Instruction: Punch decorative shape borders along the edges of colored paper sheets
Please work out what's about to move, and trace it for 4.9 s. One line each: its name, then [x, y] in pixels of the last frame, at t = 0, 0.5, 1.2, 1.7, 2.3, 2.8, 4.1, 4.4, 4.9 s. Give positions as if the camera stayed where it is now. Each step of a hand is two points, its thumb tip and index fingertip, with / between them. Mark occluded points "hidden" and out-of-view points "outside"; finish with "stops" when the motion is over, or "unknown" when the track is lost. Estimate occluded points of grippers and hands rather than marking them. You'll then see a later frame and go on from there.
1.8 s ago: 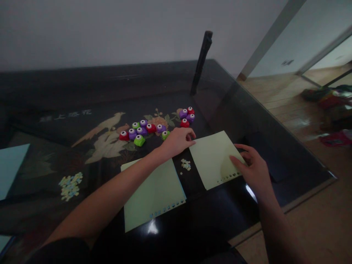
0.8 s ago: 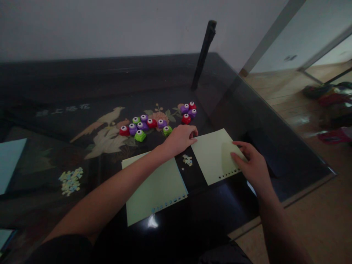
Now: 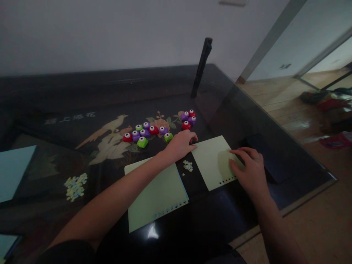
light green paper sheet: [156, 191] [156, 191] [156, 191] [156, 191] [156, 191] [151, 185] [140, 163] [139, 165] [115, 151]
left hand: [195, 146]/[196, 143] [192, 138]/[194, 135] [142, 182]/[141, 160] [141, 181]/[140, 159] [140, 181]/[139, 164] [138, 178]/[136, 168] [148, 187]/[146, 192] [151, 189]/[137, 209] [140, 170]/[140, 183]
right hand: [231, 159]/[229, 153] [233, 153]/[228, 151] [167, 168]/[160, 151] [166, 165]/[161, 152] [167, 157]/[161, 153] [167, 163]/[169, 158] [165, 155]/[168, 155] [166, 149]/[169, 151] [173, 139]/[170, 133]

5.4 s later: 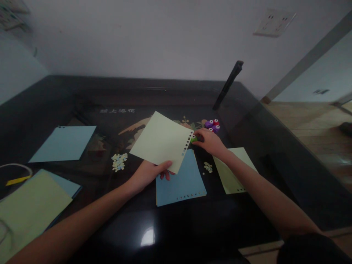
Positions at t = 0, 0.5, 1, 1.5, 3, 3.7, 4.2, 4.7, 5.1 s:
light green paper sheet: [163, 142] [181, 139] [190, 140] [185, 141] [185, 145] stops
green craft punch: [194, 139] [215, 147] [219, 160] [215, 161] [212, 162] stops
left hand: [172, 162]/[170, 171] [189, 161]/[187, 169] [200, 162]/[198, 174] [198, 163]/[193, 178] [200, 167]/[194, 183] [201, 167]/[198, 182] stops
right hand: [193, 142]/[193, 138] [212, 152]/[215, 146] [214, 166]/[212, 156] [216, 163]/[210, 156] [210, 166]/[208, 159] [210, 167]/[208, 159] [210, 167]/[209, 160] stops

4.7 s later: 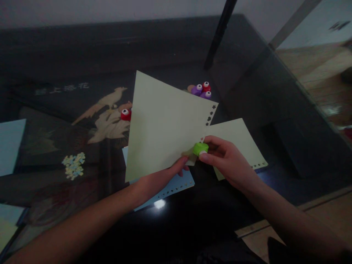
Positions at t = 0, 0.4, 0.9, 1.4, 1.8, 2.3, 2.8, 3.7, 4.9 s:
light green paper sheet: [166, 128] [166, 127] [166, 127] [166, 127] [166, 127] [167, 128] [167, 128] [168, 125] [160, 120]
green craft punch: [201, 150] [201, 150] [201, 149] [201, 150] [201, 149] [201, 150] [201, 150] [202, 150] [212, 143]
left hand: [186, 156]/[184, 173] [187, 156]/[183, 173] [186, 156]/[183, 173] [187, 156]/[183, 173] [187, 156]/[184, 173] [187, 156]/[183, 175] [187, 157]/[184, 173] [184, 155]/[180, 174] [180, 150]/[180, 170]
right hand: [196, 159]/[197, 146] [196, 159]/[198, 147] [195, 158]/[198, 147] [195, 159]/[199, 146] [195, 160]/[199, 148] [195, 158]/[200, 148] [196, 155]/[201, 149] [197, 158]/[199, 145] [217, 133]/[199, 144]

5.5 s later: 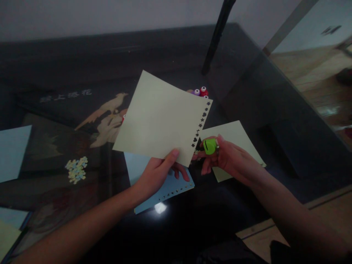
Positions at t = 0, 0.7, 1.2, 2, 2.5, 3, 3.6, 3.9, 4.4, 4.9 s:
light green paper sheet: [164, 122] [156, 122] [131, 116] [127, 123] [164, 141] [187, 151] [243, 159] [241, 157] [238, 155] [237, 155]
green craft punch: [210, 146] [210, 144] [213, 134] [206, 107] hidden hidden [206, 108] stops
left hand: [180, 150]/[187, 170] [175, 144]/[185, 153] [167, 138]/[173, 144] [169, 141]/[172, 141] [175, 154]/[177, 153] [157, 123]/[157, 111] [207, 128]/[213, 125] [206, 131]/[211, 128] [206, 133]/[209, 130] [205, 133]/[209, 130]
right hand: [215, 136]/[199, 148] [216, 136]/[205, 146] [215, 136]/[209, 126] [204, 111]/[203, 105] [197, 108]/[197, 106] [211, 120]/[211, 114] [254, 141]/[253, 132] [252, 142]/[248, 136] [252, 143]/[248, 138] [251, 144]/[247, 139]

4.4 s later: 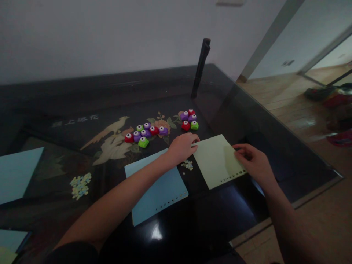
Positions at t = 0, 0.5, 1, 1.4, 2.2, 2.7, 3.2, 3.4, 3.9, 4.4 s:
light green paper sheet: [217, 161] [217, 161] [213, 166] stops
light blue paper sheet: [156, 186] [156, 186] [156, 186] [156, 186] [156, 186] [156, 186] [156, 186] [153, 184] [148, 167] [146, 157]
left hand: [196, 146]/[199, 144] [195, 146]/[199, 144] [196, 145]/[199, 143] [203, 141]/[207, 139] [145, 177]/[137, 153] [144, 179]/[140, 157] [143, 180]/[140, 158] [143, 180]/[140, 160] [132, 172]/[140, 168] [129, 166]/[136, 166]
right hand: [235, 153]/[232, 149] [234, 154]/[231, 150] [234, 154]/[230, 151] [237, 152]/[232, 150] [167, 162]/[162, 144] [168, 164]/[164, 147] [169, 156]/[164, 156] [169, 155]/[164, 155] [171, 143]/[171, 141] [165, 162]/[165, 159]

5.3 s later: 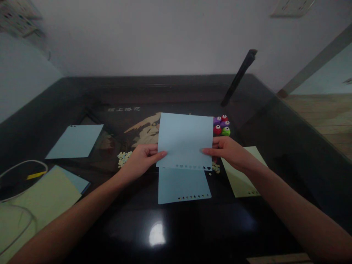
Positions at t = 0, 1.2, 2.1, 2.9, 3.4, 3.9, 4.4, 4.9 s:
light blue paper sheet: [185, 141] [222, 142] [230, 140] [249, 127] [248, 125] [253, 124] [244, 129] [243, 129]
purple craft punch: hidden [180, 123] [180, 114] [214, 148] [212, 147] stops
left hand: [168, 153]/[171, 154] [178, 122]/[179, 120] [185, 118]/[182, 114] [215, 154]/[209, 146] [215, 151]/[209, 150] [216, 156]/[210, 150] [214, 153]/[207, 150] [214, 151]/[208, 150]
right hand: [201, 152]/[198, 152] [230, 156]/[232, 160] [237, 155]/[237, 158] [248, 149]/[250, 151] [245, 151]/[247, 153] [245, 152]/[249, 156] [243, 154]/[244, 156] [243, 155]/[245, 156]

